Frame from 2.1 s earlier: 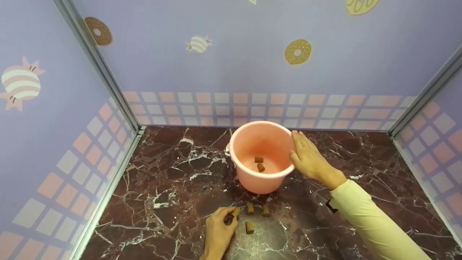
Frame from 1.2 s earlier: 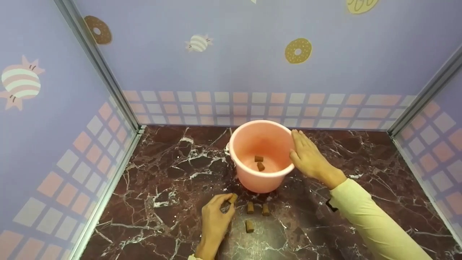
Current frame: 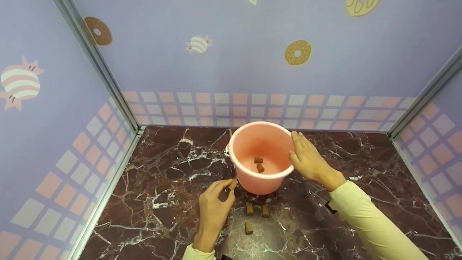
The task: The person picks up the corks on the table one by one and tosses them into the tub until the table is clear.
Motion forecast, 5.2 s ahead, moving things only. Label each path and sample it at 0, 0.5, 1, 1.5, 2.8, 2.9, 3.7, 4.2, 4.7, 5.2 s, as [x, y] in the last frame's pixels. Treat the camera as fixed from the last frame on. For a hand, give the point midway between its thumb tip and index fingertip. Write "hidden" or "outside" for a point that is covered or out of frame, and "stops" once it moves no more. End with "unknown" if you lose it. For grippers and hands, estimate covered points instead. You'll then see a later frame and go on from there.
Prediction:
brown cork: [233, 184] [233, 176] [235, 168] [237, 162] [246, 154] [247, 154] [259, 163] [267, 168] stops
left hand: [229, 182] [229, 174] [232, 167] [235, 161] [243, 153] [244, 152] [245, 152] [243, 153] [239, 157] [233, 165]

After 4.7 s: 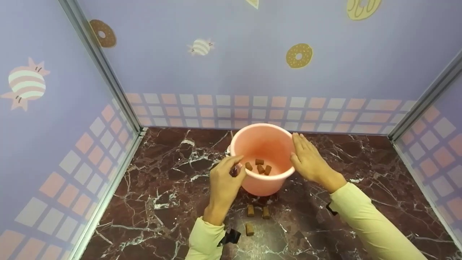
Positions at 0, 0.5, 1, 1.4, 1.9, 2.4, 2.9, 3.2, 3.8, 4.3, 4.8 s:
left hand: [240, 158] [235, 166] [232, 175] [233, 179] [233, 188] [235, 196] [237, 200] [239, 204] [242, 211] [245, 214] [246, 215]

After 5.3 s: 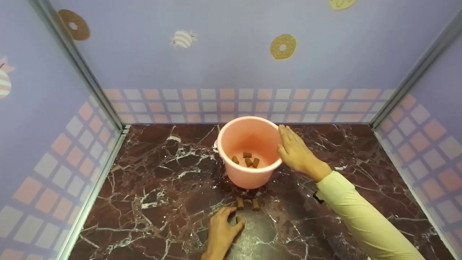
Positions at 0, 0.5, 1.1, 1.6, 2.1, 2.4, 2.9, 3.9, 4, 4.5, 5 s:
brown cork: [239, 220] [239, 220] [240, 221] [239, 219] [238, 218] [238, 217] [237, 217] [234, 210] [234, 209] [234, 206] [230, 199]
left hand: [238, 211] [241, 218] [237, 216] [238, 216] [236, 214] [236, 214] [235, 214] [232, 208] [231, 208] [231, 203] [227, 195]

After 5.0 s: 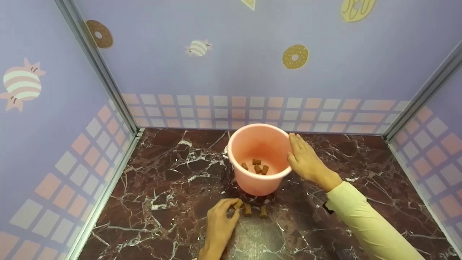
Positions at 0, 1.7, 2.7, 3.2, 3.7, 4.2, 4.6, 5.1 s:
brown cork: [238, 204] [236, 178] [240, 165] [244, 160] [246, 157] [247, 157] [253, 171] [253, 171]
left hand: [236, 201] [233, 175] [239, 161] [240, 157] stops

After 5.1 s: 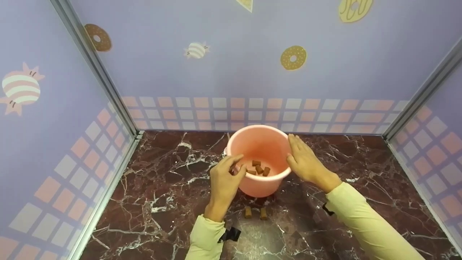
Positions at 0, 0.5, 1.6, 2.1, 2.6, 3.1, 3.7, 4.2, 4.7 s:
left hand: [241, 158] [235, 165] [235, 186] [236, 189] [237, 192] [239, 196] [242, 199] [244, 200] [244, 204]

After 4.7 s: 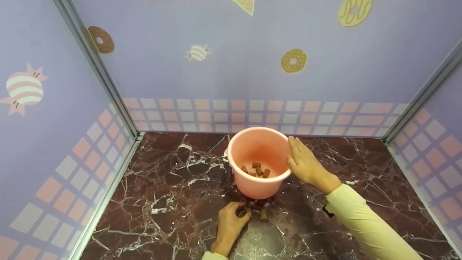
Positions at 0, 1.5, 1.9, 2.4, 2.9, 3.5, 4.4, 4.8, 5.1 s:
brown cork: [248, 212] [244, 212] [244, 211] [244, 210] [243, 208] [240, 204] [235, 193] [234, 190] [233, 187]
left hand: [244, 206] [242, 209] [242, 208] [241, 207] [240, 205] [238, 200] [233, 190] [232, 186] [230, 184]

